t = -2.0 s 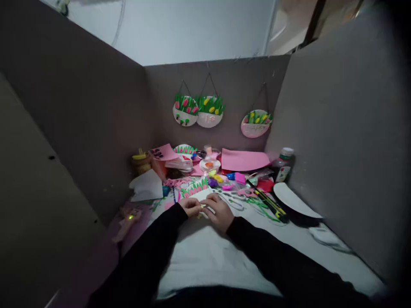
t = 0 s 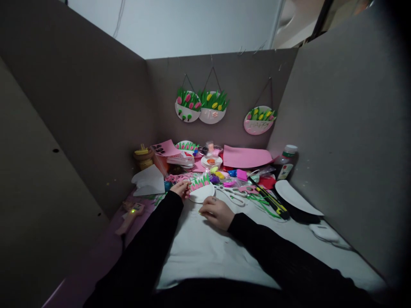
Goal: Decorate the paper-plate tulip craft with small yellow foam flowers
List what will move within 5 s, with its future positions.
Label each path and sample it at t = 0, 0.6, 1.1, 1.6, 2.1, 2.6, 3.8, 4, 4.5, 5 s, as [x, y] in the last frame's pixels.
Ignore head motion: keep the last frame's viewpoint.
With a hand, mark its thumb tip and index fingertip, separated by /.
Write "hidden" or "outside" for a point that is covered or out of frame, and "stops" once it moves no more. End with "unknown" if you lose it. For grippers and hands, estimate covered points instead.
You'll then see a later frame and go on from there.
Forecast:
right hand: [203, 214]/[200, 214] [204, 219]/[197, 219] [205, 225]/[200, 227] [206, 226]/[200, 229] [208, 227]/[197, 226] [207, 226]/[198, 227] [211, 224]/[199, 224] stops

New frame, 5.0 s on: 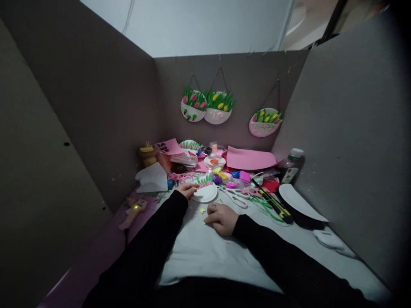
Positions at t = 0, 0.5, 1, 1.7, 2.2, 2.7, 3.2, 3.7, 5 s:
tiny yellow clay piece: [205, 223] [205, 200] hidden hidden hidden hidden hidden hidden hidden
left hand: [198, 188]/[199, 186] [205, 199]/[204, 199] [207, 205]/[207, 206] [199, 185]/[196, 188] [199, 186]/[196, 189] [199, 186]/[196, 189] [199, 186]/[196, 189] [201, 191]/[200, 188] [201, 190]/[199, 189]
right hand: [213, 223]/[202, 225] [210, 206]/[206, 203] [209, 205]/[207, 205] [203, 227]/[201, 226] [204, 227]/[202, 227] [210, 208]/[210, 208] [212, 203]/[210, 206] [209, 208]/[207, 210] [206, 214]/[208, 217]

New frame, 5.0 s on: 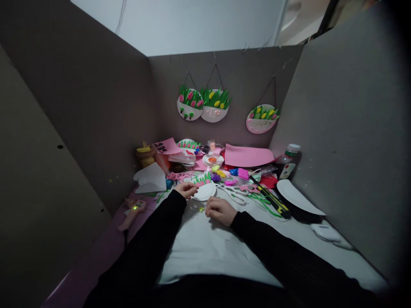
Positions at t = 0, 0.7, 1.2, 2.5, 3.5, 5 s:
right hand: [205, 212]/[206, 216] [205, 213]/[202, 215] [202, 221]/[202, 220] [211, 221]/[200, 220] [212, 221]/[200, 223] [215, 218]/[203, 220]

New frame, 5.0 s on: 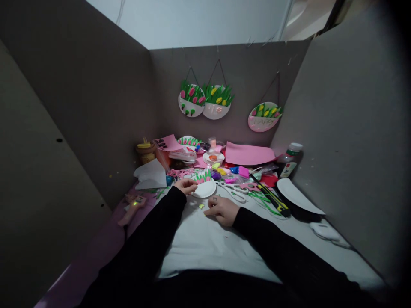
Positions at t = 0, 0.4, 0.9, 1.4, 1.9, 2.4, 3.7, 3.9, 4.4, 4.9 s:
right hand: [214, 215]/[203, 217] [215, 216]/[203, 218] [213, 218]/[201, 219] [215, 214]/[203, 215] [214, 216]/[202, 216] [216, 214]/[204, 214] [213, 222]/[203, 224] [210, 221]/[202, 221] [208, 220]/[204, 220] [204, 220]/[201, 219]

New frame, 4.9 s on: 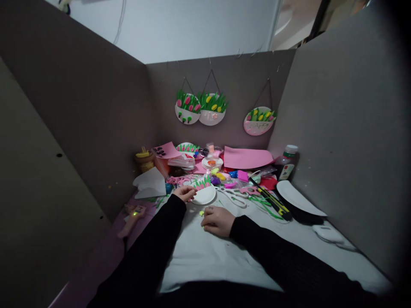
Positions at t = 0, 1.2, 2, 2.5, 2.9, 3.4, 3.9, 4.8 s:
left hand: [197, 191]/[197, 191] [198, 191]/[197, 191] [194, 192]/[193, 195] [200, 216]/[201, 210] [201, 216]/[200, 212] [202, 216]/[201, 212] [202, 215]/[201, 211] [177, 192]/[175, 195]
right hand: [205, 228]/[202, 227] [204, 214]/[203, 214] [204, 216]/[201, 212] [205, 215]/[203, 212] [203, 215]/[202, 214] [203, 214]/[203, 213] [204, 213]/[203, 210] [210, 210]/[207, 211]

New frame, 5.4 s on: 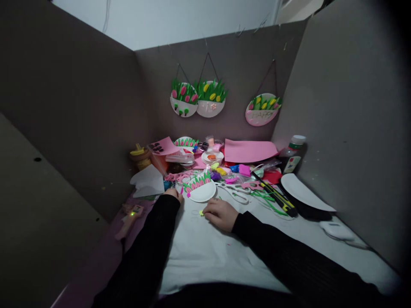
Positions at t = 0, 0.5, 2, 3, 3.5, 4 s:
pink sculpting tool: [180, 193] hidden [214, 197] [214, 204] stops
right hand: [206, 215]/[203, 215] [207, 212]/[202, 211] [208, 200]/[204, 203] [210, 204]/[207, 206] stops

